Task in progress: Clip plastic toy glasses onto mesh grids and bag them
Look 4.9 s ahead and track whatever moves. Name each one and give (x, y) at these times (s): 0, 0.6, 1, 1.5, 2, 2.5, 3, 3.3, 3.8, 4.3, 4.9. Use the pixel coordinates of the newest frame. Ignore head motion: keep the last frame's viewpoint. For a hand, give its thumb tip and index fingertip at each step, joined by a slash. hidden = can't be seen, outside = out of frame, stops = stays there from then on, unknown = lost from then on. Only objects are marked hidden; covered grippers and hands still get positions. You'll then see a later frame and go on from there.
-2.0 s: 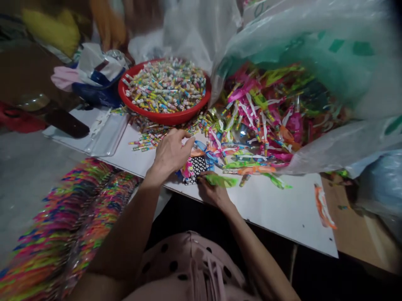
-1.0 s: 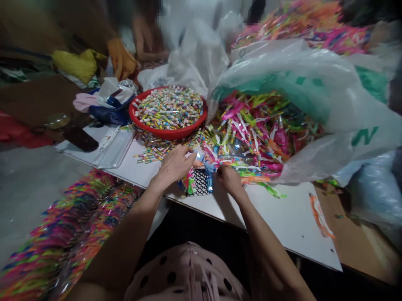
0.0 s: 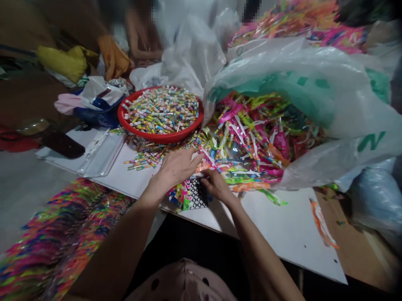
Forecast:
pink toy glasses: (205, 170) (225, 184) hidden hidden hidden hidden hidden hidden hidden hidden hidden
orange toy glasses: hidden (208, 168) (208, 168) (208, 168) (200, 168) (230, 184) (182, 183) hidden hidden hidden hidden
blue toy glasses: hidden hidden (210, 186) (210, 186) (210, 186) (210, 186) (210, 186) (210, 186) (210, 186) (210, 186) (236, 163)
left hand: (201, 154)/(197, 154) (201, 153)/(196, 155) (203, 151)/(198, 154) (200, 155)/(195, 154) (198, 155)/(193, 153) (201, 155)/(194, 153) (202, 156)/(194, 151) (197, 155)/(193, 150) (194, 159)/(194, 152) (194, 156)/(192, 154) (197, 153)/(190, 153)
right hand: (202, 178)/(201, 175) (201, 186)/(200, 185) (193, 185)/(190, 181) (210, 164)/(210, 165) (211, 161)/(211, 162) (198, 185)/(196, 184) (193, 187)/(190, 184) (194, 188)/(192, 185) unknown

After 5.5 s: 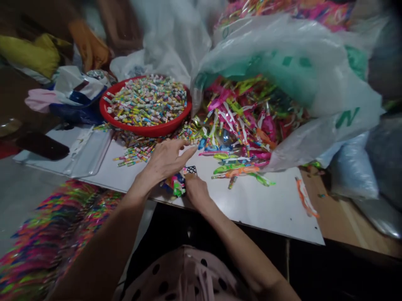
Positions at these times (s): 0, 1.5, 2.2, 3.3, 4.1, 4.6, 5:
pink toy glasses: (217, 154) (229, 156) (185, 181) (185, 181) (185, 181) (185, 181) hidden
orange toy glasses: (236, 173) (236, 173) (236, 173) (225, 172) (208, 188) (232, 191) (185, 184)
left hand: (194, 148)/(190, 146) (186, 140)/(180, 140) (191, 145)/(183, 146) (204, 151)/(197, 148) (202, 151)/(197, 148) (202, 151)/(197, 148) (200, 148)/(195, 147)
right hand: (190, 181)/(186, 179) (199, 181)/(203, 181) (204, 186)/(200, 184) (224, 172)/(226, 174) (210, 171)/(205, 171) (201, 194)/(199, 191) (199, 195)/(195, 193)

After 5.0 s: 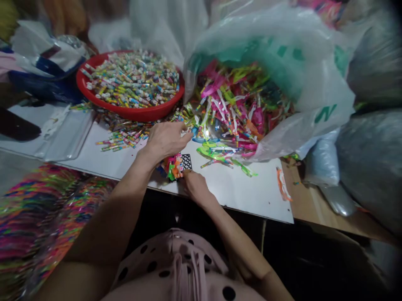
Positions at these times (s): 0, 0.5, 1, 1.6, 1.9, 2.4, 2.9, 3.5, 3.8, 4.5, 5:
pink toy glasses: hidden hidden (197, 159) (215, 150) (195, 145) (180, 154) hidden hidden hidden hidden hidden
green toy glasses: hidden (219, 146) (219, 146) (219, 146) (219, 146) (214, 148) (207, 153) (176, 156) hidden hidden hidden
blue toy glasses: hidden hidden hidden hidden hidden hidden hidden (217, 139) (214, 142) (194, 153) (207, 153)
left hand: (194, 133)/(189, 132) (194, 137)/(188, 132) (194, 134)/(188, 131) (191, 120)/(184, 124) (199, 125)/(191, 130) (185, 131)/(188, 131) (184, 129)/(189, 129) (188, 127)/(185, 128) (182, 129)/(185, 128) (196, 127)/(187, 128) (197, 126)/(188, 130)
right hand: (190, 181)/(186, 179) (203, 168)/(199, 168) (209, 171)/(203, 169) (195, 154)/(194, 151) (189, 155)/(187, 154) (201, 168)/(205, 157) (196, 158)/(194, 158) (194, 156)/(191, 155) (225, 139)/(221, 139) (187, 162)/(185, 161) (190, 162)/(187, 161)

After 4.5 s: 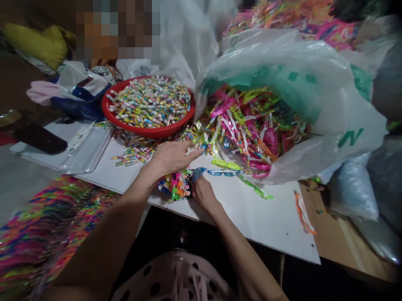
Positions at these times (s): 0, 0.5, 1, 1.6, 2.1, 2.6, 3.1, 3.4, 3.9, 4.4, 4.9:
blue toy glasses: (199, 174) (212, 174) (184, 174) hidden hidden hidden hidden hidden hidden hidden hidden
blue toy glasses: (222, 173) (221, 173) (221, 173) (218, 174) (183, 173) hidden hidden hidden hidden hidden hidden
yellow-green toy glasses: (226, 165) (226, 165) (226, 165) (226, 165) (226, 165) (201, 170) (221, 154) (208, 181) (179, 173) hidden hidden
yellow-green toy glasses: hidden hidden hidden hidden hidden hidden hidden hidden (202, 132) (208, 164) (200, 173)
left hand: (200, 149)/(192, 148) (202, 148)/(193, 151) (194, 148)/(188, 144) (193, 148)/(188, 145) (196, 149)/(187, 144) (193, 147)/(185, 144) (193, 147)/(186, 144) (193, 146)/(186, 144) (187, 142)/(182, 141) stops
right hand: (192, 181)/(190, 179) (195, 180)/(192, 179) (225, 174)/(221, 173) (194, 180)/(193, 180) (209, 177)/(206, 176) (211, 175)/(211, 170) (200, 182)/(200, 183) (192, 186)/(189, 185) (207, 154)/(202, 153) (216, 186)/(214, 178) (193, 185)/(194, 186)

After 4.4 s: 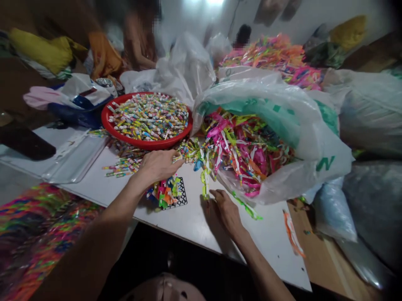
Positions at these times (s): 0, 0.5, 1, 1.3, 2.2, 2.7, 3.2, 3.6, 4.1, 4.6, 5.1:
yellow-green toy glasses: (204, 181) (196, 191) (185, 193) (179, 195) (179, 195) (179, 195) hidden hidden hidden hidden hidden
pink toy glasses: hidden (209, 178) (209, 178) (208, 175) (184, 169) (182, 172) hidden hidden hidden hidden hidden
yellow-green toy glasses: hidden hidden hidden hidden (210, 160) (203, 161) (203, 180) (179, 186) hidden hidden hidden
yellow-green toy glasses: hidden hidden hidden hidden hidden hidden hidden (209, 161) (199, 194) (204, 199) (206, 198)
left hand: (184, 158)/(177, 156) (184, 159)/(178, 156) (184, 158)/(177, 154) (182, 161)/(175, 157) (191, 167)/(185, 162) (184, 164)/(177, 168) (190, 163)/(186, 158) (187, 161)/(182, 161) (186, 161)/(179, 166) (185, 161)/(179, 165) (193, 162)/(182, 162)
right hand: (209, 203)/(208, 195) (186, 201)/(188, 202) unknown

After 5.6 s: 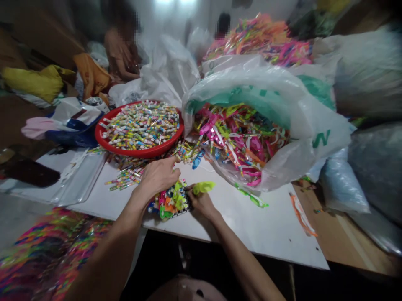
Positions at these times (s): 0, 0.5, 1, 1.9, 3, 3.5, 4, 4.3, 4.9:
yellow-green toy glasses: (202, 188) (177, 190) hidden hidden hidden hidden hidden hidden hidden
pink toy glasses: hidden (218, 142) (214, 182) (176, 189) hidden hidden hidden hidden hidden
yellow-green toy glasses: hidden hidden hidden (208, 166) (194, 197) (197, 202) (221, 209) (222, 233) (244, 204)
left hand: (176, 171)/(179, 164) (179, 167)/(177, 164) (174, 169)/(176, 164) (184, 166)/(175, 164) (180, 165)/(175, 163) (180, 164)/(173, 162) (220, 205)/(223, 205) (225, 206)/(222, 206) (228, 220)/(223, 217)
right hand: (191, 194)/(187, 192) (215, 166)/(216, 160) (200, 199)/(198, 194) (227, 174)/(223, 172) (198, 201)/(198, 204) (209, 201)/(206, 201) (207, 225)/(201, 218) (238, 249)/(233, 246) (239, 207)/(241, 207)

